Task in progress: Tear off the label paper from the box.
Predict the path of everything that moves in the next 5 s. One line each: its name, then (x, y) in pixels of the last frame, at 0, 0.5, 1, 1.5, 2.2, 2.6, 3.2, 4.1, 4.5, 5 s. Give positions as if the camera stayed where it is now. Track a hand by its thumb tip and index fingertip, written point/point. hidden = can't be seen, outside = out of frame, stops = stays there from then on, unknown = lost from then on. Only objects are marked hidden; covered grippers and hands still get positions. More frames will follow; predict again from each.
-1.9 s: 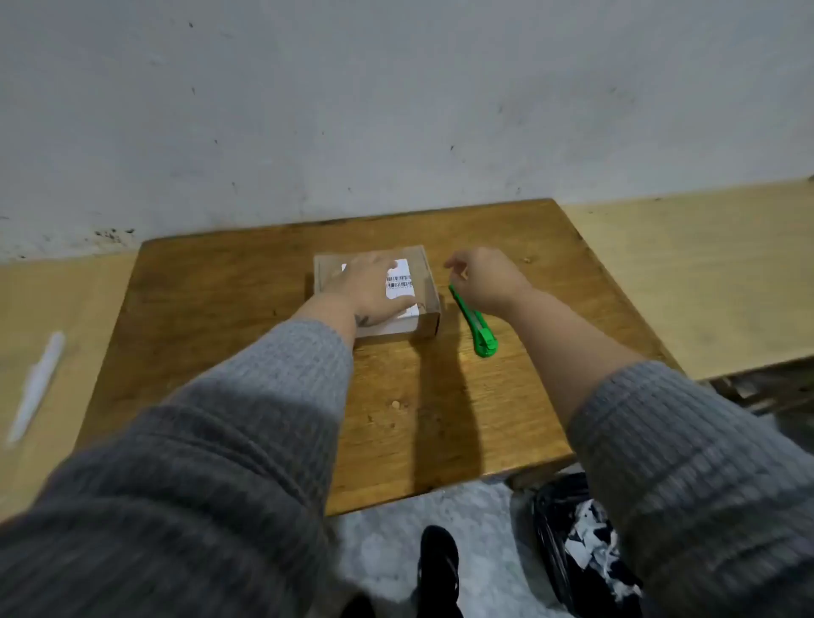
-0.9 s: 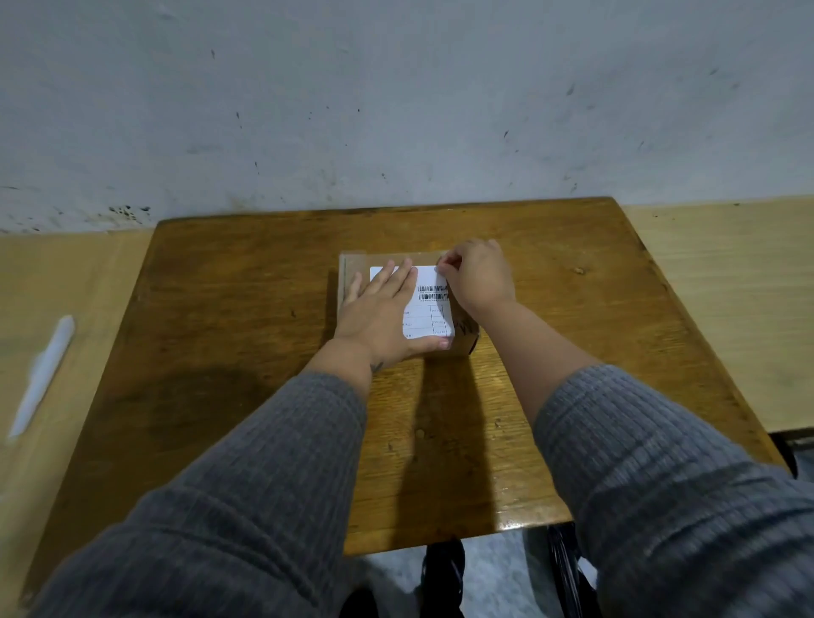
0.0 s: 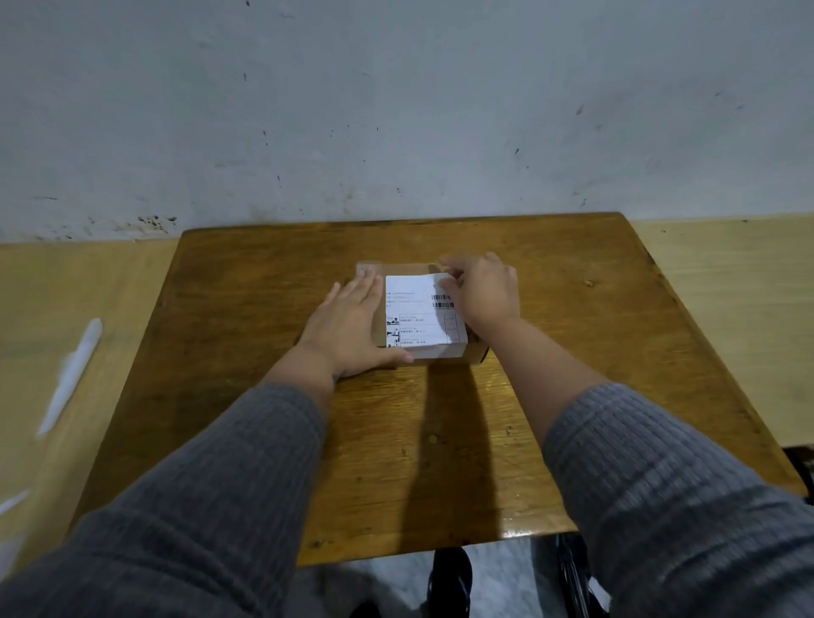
white label paper: (424, 313) (424, 313) (420, 319) (424, 320) (425, 332) (421, 329) (423, 338) (423, 355) (428, 357) (453, 375)
left hand: (416, 354)/(381, 266) (416, 347)/(381, 272) (419, 347)/(378, 274) (418, 347)/(377, 273) (419, 345)/(378, 273) (390, 355)/(383, 294) (391, 346)/(383, 291) (389, 344)/(386, 290) (389, 345)/(384, 292) (403, 346)/(416, 308)
right hand: (445, 272)/(442, 252) (431, 281)/(430, 284) (438, 283)/(442, 287) (419, 279)/(424, 279) (435, 298)/(440, 302) (438, 290)/(432, 301) (438, 305)/(435, 308) (421, 332)/(430, 309) (445, 349)/(442, 356) (471, 370)/(467, 380)

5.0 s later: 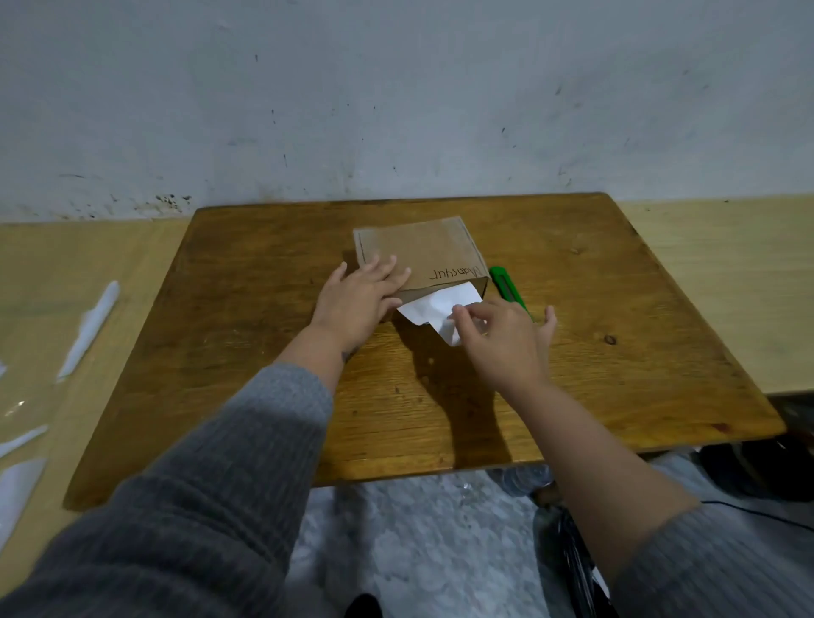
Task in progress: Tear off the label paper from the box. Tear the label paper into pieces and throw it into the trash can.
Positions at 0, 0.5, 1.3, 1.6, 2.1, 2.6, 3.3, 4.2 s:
white label paper: (441, 310) (471, 330) (617, 280) (692, 232) (683, 185) (683, 203) (675, 170) outside
left hand: (397, 292)/(409, 260) (385, 287)/(408, 262) (594, 233)/(614, 202) (665, 197)/(677, 197) (680, 129)/(656, 43) (694, 170)/(668, 172) (652, 156)/(627, 69) outside
right hand: (458, 302)/(455, 318) (492, 318)/(489, 325) (633, 310)/(636, 254) (688, 274)/(699, 205) (693, 221)/(711, 150) (727, 185)/(675, 201) (717, 170)/(753, 149) outside

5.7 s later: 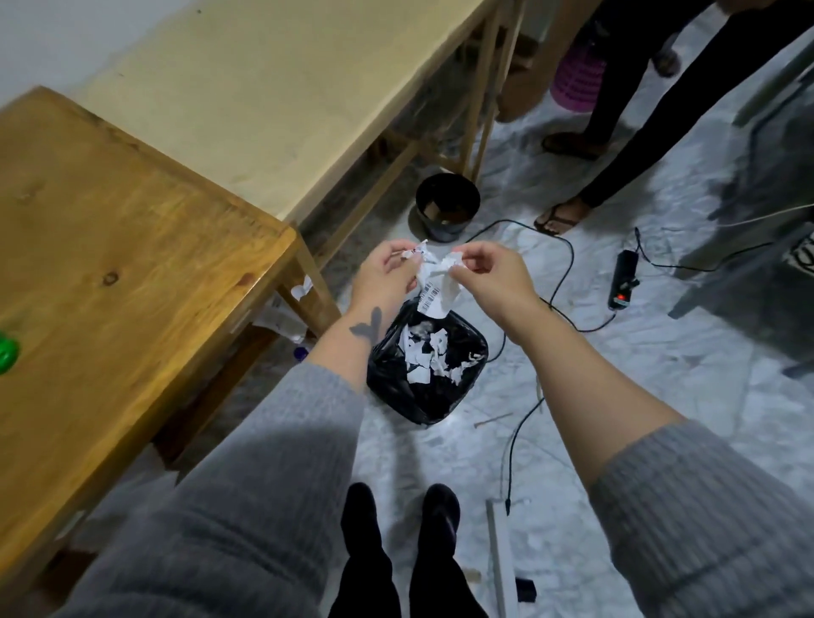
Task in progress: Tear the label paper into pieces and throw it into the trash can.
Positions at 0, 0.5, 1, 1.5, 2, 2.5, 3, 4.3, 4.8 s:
white label paper: (436, 278) (420, 290) (420, 273) (428, 286) (423, 305) (415, 299) (435, 304) (432, 362) (432, 364)
left hand: (421, 261)/(420, 252) (413, 295)/(412, 270) (415, 278)/(381, 244) (412, 277)/(412, 278) (422, 287)/(422, 290) (387, 278)/(398, 278) (433, 305)/(428, 287) (430, 361)/(433, 353) (430, 360)/(429, 360)
right hand: (450, 267)/(449, 254) (424, 286)/(437, 260) (424, 272)/(428, 241) (452, 268)/(443, 261) (426, 288)/(432, 285) (440, 295)/(439, 297) (444, 298)/(444, 295) (437, 367)/(442, 350) (435, 363)/(436, 365)

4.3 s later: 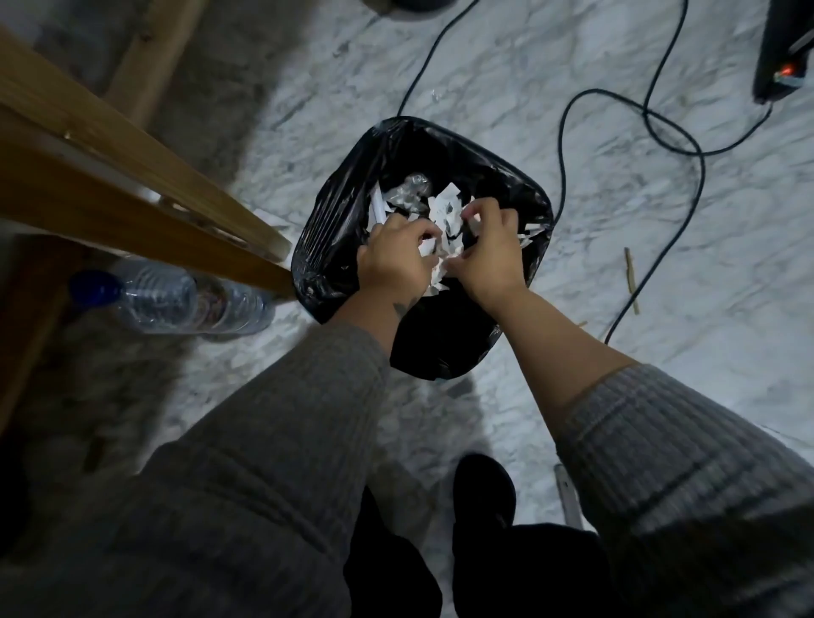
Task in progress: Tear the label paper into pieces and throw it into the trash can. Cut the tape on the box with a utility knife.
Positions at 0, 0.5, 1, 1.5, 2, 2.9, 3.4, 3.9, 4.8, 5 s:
left hand: (436, 252)/(440, 232) (438, 250)/(435, 250) (436, 233)/(433, 224) unknown
right hand: (452, 263)/(461, 224) (449, 255)/(452, 260) (509, 225)/(466, 217) unknown

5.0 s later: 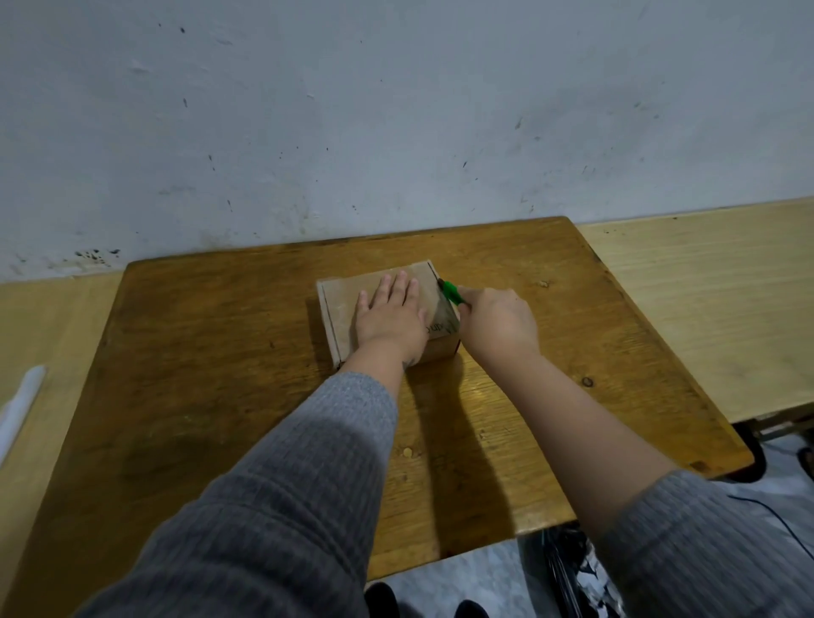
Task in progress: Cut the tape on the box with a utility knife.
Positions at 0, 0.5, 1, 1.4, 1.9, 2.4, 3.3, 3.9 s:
brown cardboard box: (388, 317) (386, 313) (384, 312) (384, 311) (384, 311) (385, 311) (382, 319) (364, 305)
green utility knife: (454, 294) (467, 320) (475, 337) (477, 341) (477, 340) (478, 341) (457, 255) (412, 249)
left hand: (419, 302)/(410, 274) (419, 303)/(411, 274) (419, 303)/(411, 274) (432, 307)/(414, 274) (438, 339)/(423, 281) (437, 341)/(424, 283) (430, 340)/(409, 283) (368, 321)/(324, 279)
right hand: (468, 304)/(459, 286) (483, 328)/(472, 308) (485, 345)/(479, 322) (488, 348)/(482, 323) (491, 345)/(482, 326) (494, 347)/(484, 328) (459, 261)/(458, 250) (425, 262)/(414, 245)

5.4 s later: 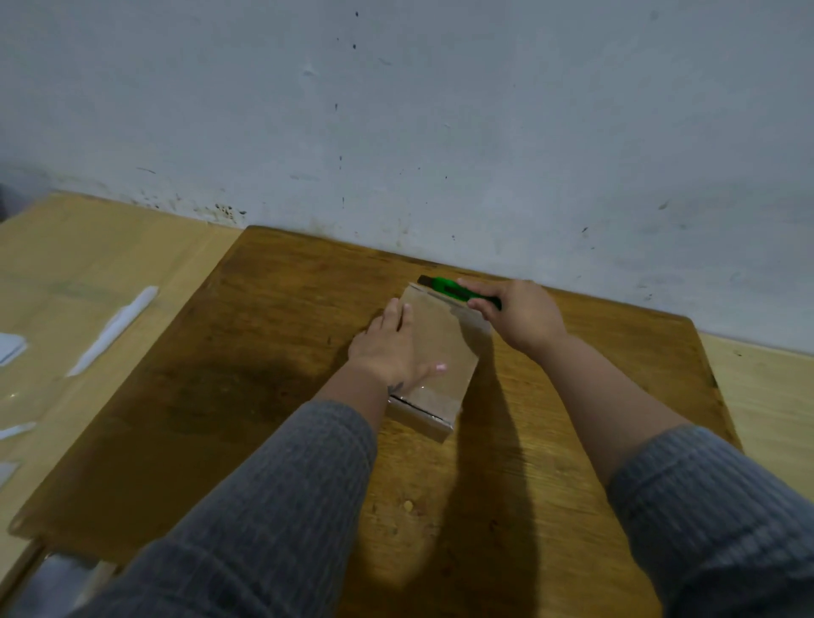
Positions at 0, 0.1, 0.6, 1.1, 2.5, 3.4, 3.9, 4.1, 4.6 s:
green utility knife: (459, 292) (457, 288) (449, 287) (468, 303) (532, 327) (589, 359) (551, 368) (550, 376) (544, 389)
left hand: (445, 365)/(406, 298) (446, 364)/(407, 298) (464, 373)/(403, 299) (476, 375)/(402, 301) (478, 371)/(441, 301) (479, 373)/(440, 303) (478, 369)/(447, 301) (468, 339)/(463, 284) (462, 329)/(457, 289)
right hand: (471, 295)/(459, 273) (469, 290)/(456, 271) (460, 285)/(444, 268) (480, 299)/(461, 280) (558, 326)/(524, 301) (586, 355)/(592, 320) (553, 378)/(560, 353) (551, 384)/(558, 370) (465, 355)/(485, 344)

